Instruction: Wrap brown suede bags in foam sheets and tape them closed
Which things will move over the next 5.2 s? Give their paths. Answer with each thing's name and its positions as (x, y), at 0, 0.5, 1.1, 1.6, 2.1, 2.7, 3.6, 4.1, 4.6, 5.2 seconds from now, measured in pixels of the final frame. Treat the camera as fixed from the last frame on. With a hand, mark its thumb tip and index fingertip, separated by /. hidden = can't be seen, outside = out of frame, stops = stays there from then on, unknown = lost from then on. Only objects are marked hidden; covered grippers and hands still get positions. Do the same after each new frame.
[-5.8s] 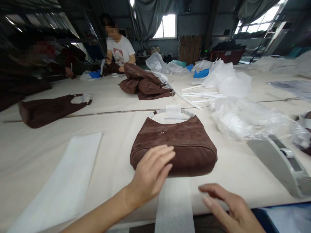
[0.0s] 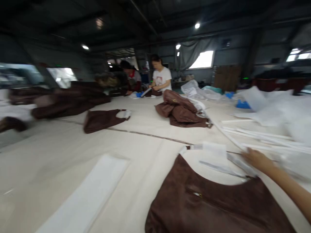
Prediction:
brown suede bag: hidden hidden (231, 229) (229, 228) (225, 223) outside outside stops
long narrow white foam strip: (214, 154) (214, 154) (214, 154) (214, 154) (214, 154) (214, 154) (215, 153) (213, 157) (223, 204) (217, 186)

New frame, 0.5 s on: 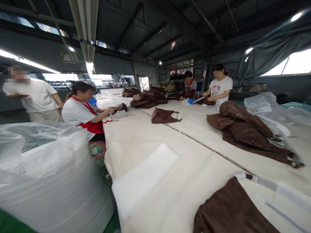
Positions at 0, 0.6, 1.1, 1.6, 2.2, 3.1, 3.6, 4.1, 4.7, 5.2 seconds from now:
long narrow white foam strip: (292, 201) (292, 201) (292, 201) (292, 201) (292, 201) (300, 204) (294, 206) outside outside outside

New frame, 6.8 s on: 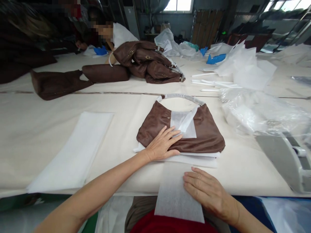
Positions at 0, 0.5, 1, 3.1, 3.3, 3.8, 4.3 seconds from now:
long narrow white foam strip: (181, 188) (179, 134) (180, 133) (183, 126) stops
piece of clear tape: hidden hidden hidden outside outside (191, 127) (187, 125)
left hand: (179, 153)/(183, 137) (171, 138)/(180, 137) (172, 133)/(168, 134) (183, 140)/(190, 128) (185, 143)/(190, 131) (185, 145)/(190, 132) (186, 146)/(189, 133)
right hand: (195, 189)/(183, 186) (185, 130)/(194, 136) (188, 127)/(193, 135) outside outside (197, 129)/(200, 132) (187, 124)/(187, 117)

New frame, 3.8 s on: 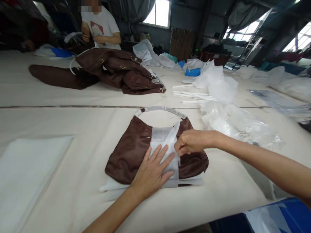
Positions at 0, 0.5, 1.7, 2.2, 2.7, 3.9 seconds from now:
piece of clear tape: (176, 152) (171, 146) hidden hidden hidden hidden
piece of clear tape: hidden hidden (288, 176) outside hidden (155, 144)
right hand: (183, 154)/(186, 158) (171, 145)/(171, 136) (286, 173)/(291, 183) outside unknown

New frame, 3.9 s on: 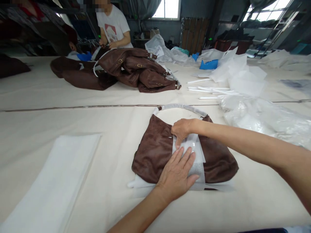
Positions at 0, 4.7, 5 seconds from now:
left hand: (198, 178)/(195, 155) (143, 52)/(143, 45) (146, 64)/(144, 57)

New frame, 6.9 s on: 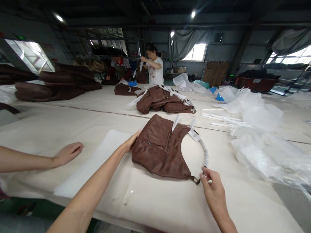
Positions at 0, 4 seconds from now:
brown suede bag: (163, 149) (173, 171)

